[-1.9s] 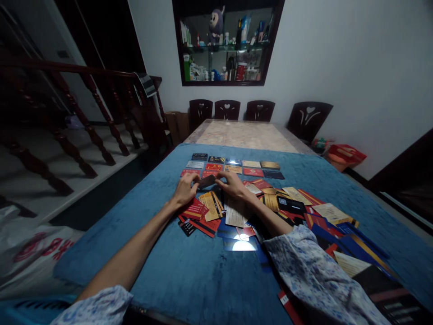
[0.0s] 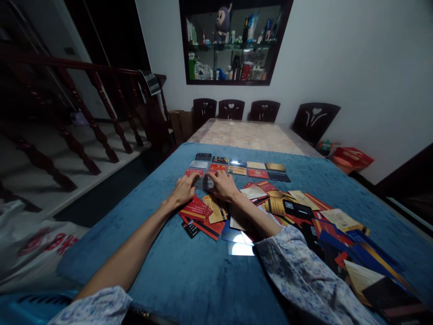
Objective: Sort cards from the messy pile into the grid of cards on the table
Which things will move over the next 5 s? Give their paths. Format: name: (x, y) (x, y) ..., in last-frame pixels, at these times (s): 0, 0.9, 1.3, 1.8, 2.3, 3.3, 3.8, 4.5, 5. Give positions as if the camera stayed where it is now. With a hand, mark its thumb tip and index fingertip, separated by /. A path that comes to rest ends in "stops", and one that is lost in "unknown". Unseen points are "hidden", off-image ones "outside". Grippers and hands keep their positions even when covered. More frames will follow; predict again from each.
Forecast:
silver-blue card: (202, 182) (199, 176) (198, 167) stops
left hand: (194, 187)/(200, 177) (191, 183)/(199, 173) (190, 173)/(196, 165) (189, 168)/(195, 165) (189, 168)/(194, 167) (188, 168)/(193, 166) (184, 175)/(191, 172) (186, 195)/(190, 195) (190, 207)/(191, 206)
right hand: (210, 189)/(206, 175) (205, 184)/(208, 175) (206, 174)/(207, 169) (203, 169)/(205, 165) (204, 167)/(205, 167) (205, 168)/(205, 167) (206, 173)/(203, 169) (203, 202)/(201, 198) (202, 220)/(202, 210)

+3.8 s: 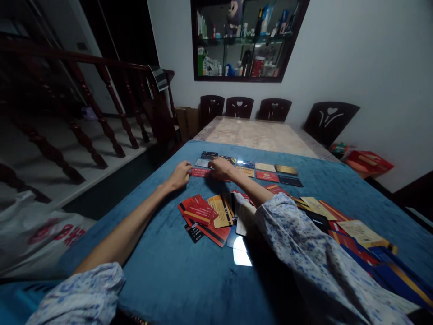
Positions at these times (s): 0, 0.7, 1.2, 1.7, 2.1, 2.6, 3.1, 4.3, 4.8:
red card: (201, 210) (201, 210) (198, 208) (199, 206) (200, 205) (203, 196) (205, 192) (205, 188) (211, 182)
left hand: (188, 173)/(196, 171) (191, 196)/(195, 195) (194, 208)/(195, 207) (195, 211)/(198, 204) (197, 208)/(198, 206) (194, 194)/(196, 197) (193, 193)/(198, 191) (194, 193)/(201, 180) (199, 190)/(207, 174)
right hand: (211, 172)/(209, 168) (208, 203)/(206, 199) (206, 223)/(206, 212) (208, 216)/(209, 208) (208, 213)/(210, 207) (213, 198)/(209, 195) (218, 194)/(210, 186) (217, 194)/(212, 180) (221, 192)/(217, 175)

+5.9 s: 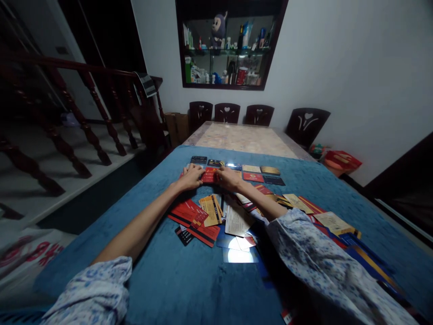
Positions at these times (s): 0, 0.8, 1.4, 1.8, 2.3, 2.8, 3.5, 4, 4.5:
gold card with black stripe: (212, 209) (212, 209) (212, 209) (212, 209) (212, 209) (209, 211) (214, 200) stops
left hand: (201, 182)/(207, 175) (202, 183)/(208, 176) (201, 183)/(207, 178) (199, 183)/(207, 179) (194, 193)/(205, 192) (200, 200)/(207, 202) (212, 209)/(212, 206) stops
right hand: (216, 182)/(216, 179) (217, 184)/(217, 182) (218, 183)/(215, 182) (218, 182)/(215, 180) (218, 191)/(210, 193) (223, 208)/(209, 211) (224, 204)/(219, 201) stops

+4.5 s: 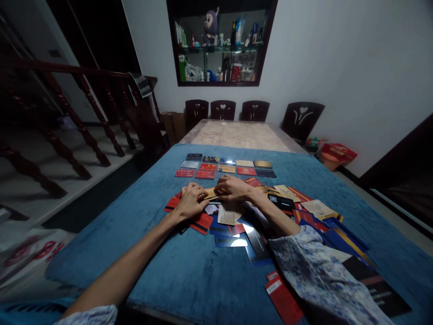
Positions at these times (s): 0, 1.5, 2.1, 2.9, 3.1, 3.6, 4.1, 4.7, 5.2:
gold card with black stripe: (210, 193) (209, 187) (209, 186) (210, 182) (215, 178) (224, 170) (226, 167) stops
left hand: (207, 201)/(208, 198) (196, 190)/(203, 182) (198, 192)/(202, 182) (202, 190)/(206, 176) (206, 185)/(211, 172) (214, 175)/(220, 166) (217, 170)/(222, 166) (217, 170)/(221, 170) (217, 171)/(220, 170)
right hand: (219, 198)/(216, 195) (220, 188)/(210, 179) (218, 191)/(209, 180) (218, 189)/(212, 174) (222, 185)/(217, 172) (230, 173)/(229, 171) stops

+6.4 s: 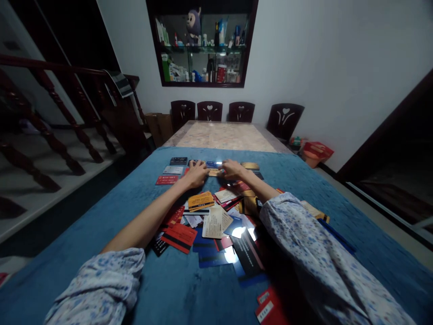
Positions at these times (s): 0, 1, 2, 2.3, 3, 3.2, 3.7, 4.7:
left hand: (204, 178)/(209, 177) (219, 194)/(220, 192) (226, 198)/(221, 204) (220, 193)/(223, 196) (216, 192)/(225, 185) (217, 194)/(224, 183) (219, 196)/(223, 182) (218, 197)/(222, 187)
right hand: (222, 175)/(219, 172) (233, 193)/(228, 191) unknown

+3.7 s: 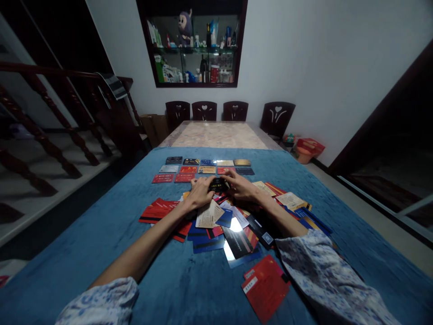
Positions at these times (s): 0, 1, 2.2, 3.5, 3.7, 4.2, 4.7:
black card with pale back: (219, 185) (218, 185) (201, 171) (191, 163) stops
left hand: (212, 192)/(216, 179) (211, 192)/(215, 183) (192, 176)/(197, 169) (183, 166)/(189, 163) stops
right hand: (227, 192)/(216, 178) (227, 193)/(220, 184) (209, 175)/(208, 172) (197, 166)/(197, 163) stops

